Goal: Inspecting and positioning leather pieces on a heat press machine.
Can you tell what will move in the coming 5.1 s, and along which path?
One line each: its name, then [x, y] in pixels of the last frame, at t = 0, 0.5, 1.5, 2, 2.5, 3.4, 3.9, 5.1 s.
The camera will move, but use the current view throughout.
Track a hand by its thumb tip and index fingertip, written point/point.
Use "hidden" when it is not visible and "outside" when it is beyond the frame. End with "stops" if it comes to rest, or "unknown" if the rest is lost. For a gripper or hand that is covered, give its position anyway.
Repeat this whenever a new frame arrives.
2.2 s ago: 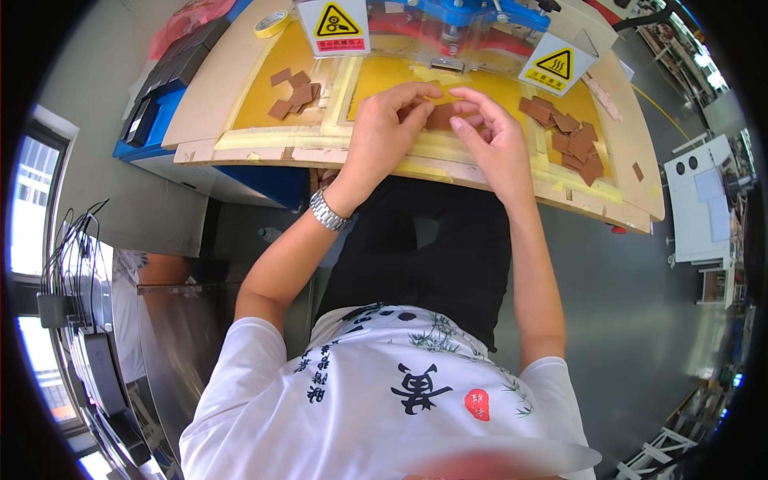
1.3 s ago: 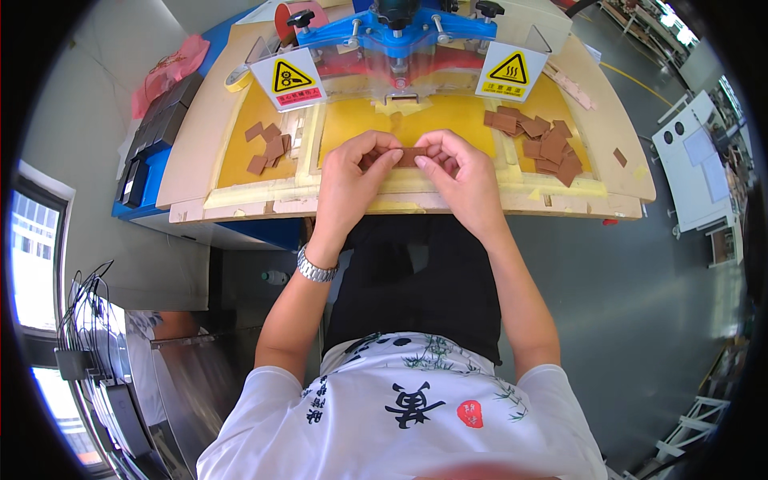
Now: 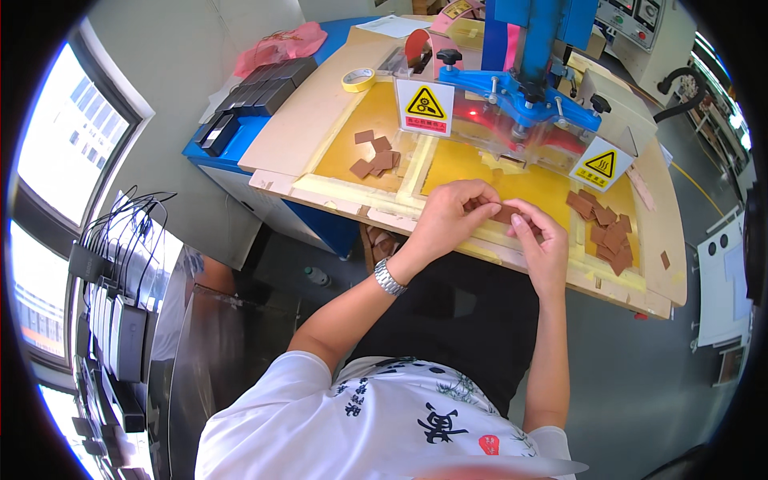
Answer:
brown leather piece: [505, 214] [506, 214] [508, 211] [510, 208] [510, 209] [509, 208] [511, 209] [491, 208]
left hand: [495, 206]/[493, 202] [496, 207]/[493, 203] [497, 205]/[495, 199] [498, 206]/[494, 201] [501, 207]/[500, 200] [500, 215]/[503, 193] [503, 220]/[509, 194] [480, 217]/[489, 198]
right hand: [515, 218]/[509, 203] [514, 218]/[509, 202] [518, 214]/[514, 202] [521, 213]/[517, 204] [518, 212]/[516, 201] [509, 223]/[514, 199] [513, 226]/[521, 200] [493, 220]/[503, 204]

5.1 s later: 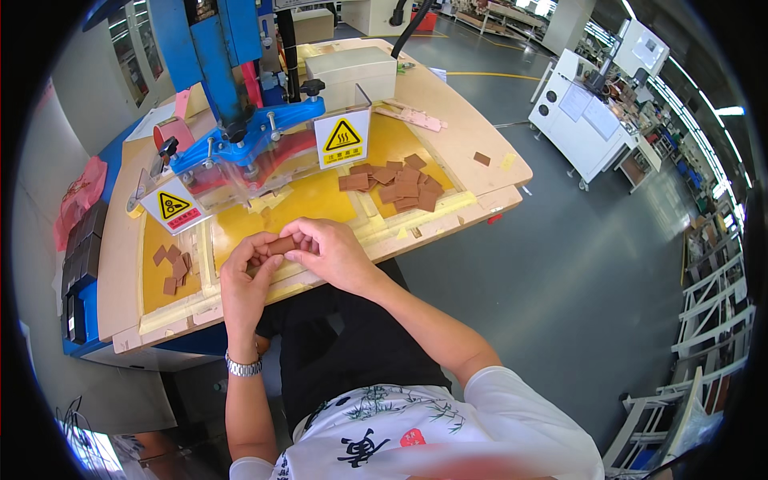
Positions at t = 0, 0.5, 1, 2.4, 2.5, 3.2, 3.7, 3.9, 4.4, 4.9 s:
brown leather piece: [281, 246] [280, 246] [280, 246] [280, 245] [281, 244] [282, 244] [284, 236] [281, 240] [281, 237] [281, 206]
left hand: [278, 259]/[273, 239] [277, 259]/[274, 238] [277, 259]/[273, 237] [277, 259]/[272, 236] [277, 259]/[272, 236] [276, 257]/[273, 236] [281, 244]/[273, 223] [278, 246]/[270, 227] [280, 244]/[272, 225] [274, 210]/[273, 198]

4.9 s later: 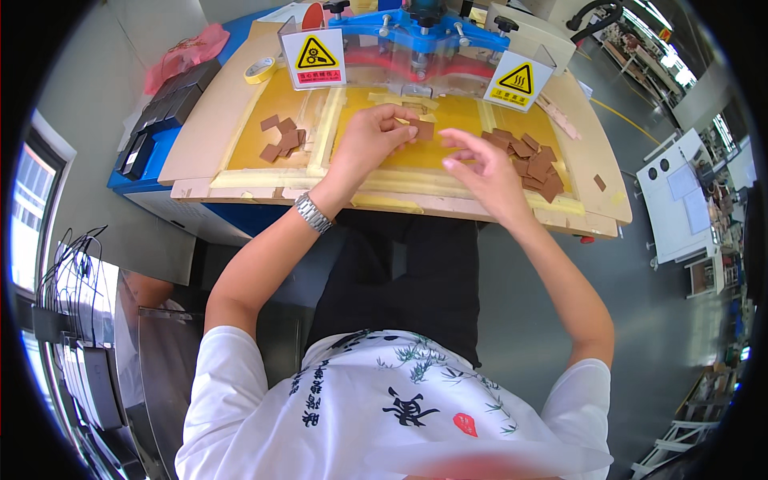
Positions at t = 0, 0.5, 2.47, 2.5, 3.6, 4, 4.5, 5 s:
brown leather piece: [421, 130] [420, 114] [416, 108] [416, 108] [417, 106] [417, 106] hidden hidden
brown leather piece: [270, 152] [270, 152] [270, 152] [270, 152] [274, 148] [276, 146] [354, 136] [391, 138]
left hand: [413, 129]/[414, 120] [397, 118]/[397, 108] [399, 123]/[409, 106] [400, 123]/[409, 105] [297, 143]/[293, 127] [270, 151]/[269, 142] [335, 137]/[337, 130] [376, 134]/[383, 132]
right hand: [451, 159]/[448, 137] [431, 133]/[430, 114] [423, 123]/[427, 104] [422, 124]/[426, 103] [440, 182]/[432, 166] [427, 165]/[421, 156] [421, 164]/[417, 154] [421, 158]/[416, 150]

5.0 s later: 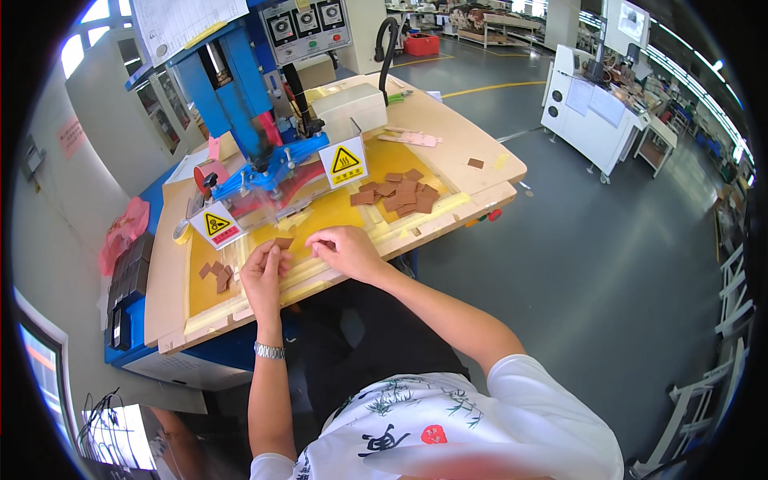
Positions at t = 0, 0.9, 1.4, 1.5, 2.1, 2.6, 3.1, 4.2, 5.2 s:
brown leather piece: [283, 244] [289, 255] [305, 253] [310, 248] stops
left hand: [275, 245]/[280, 241] [282, 253]/[283, 245] [293, 249]/[295, 240] [300, 246]/[300, 236] [301, 251]/[298, 238] [308, 256]/[301, 236] stops
right hand: [315, 245]/[310, 241] [315, 251]/[310, 245] [316, 255]/[309, 238] [316, 256]/[308, 238] [317, 261]/[307, 239] [318, 255]/[313, 237] stops

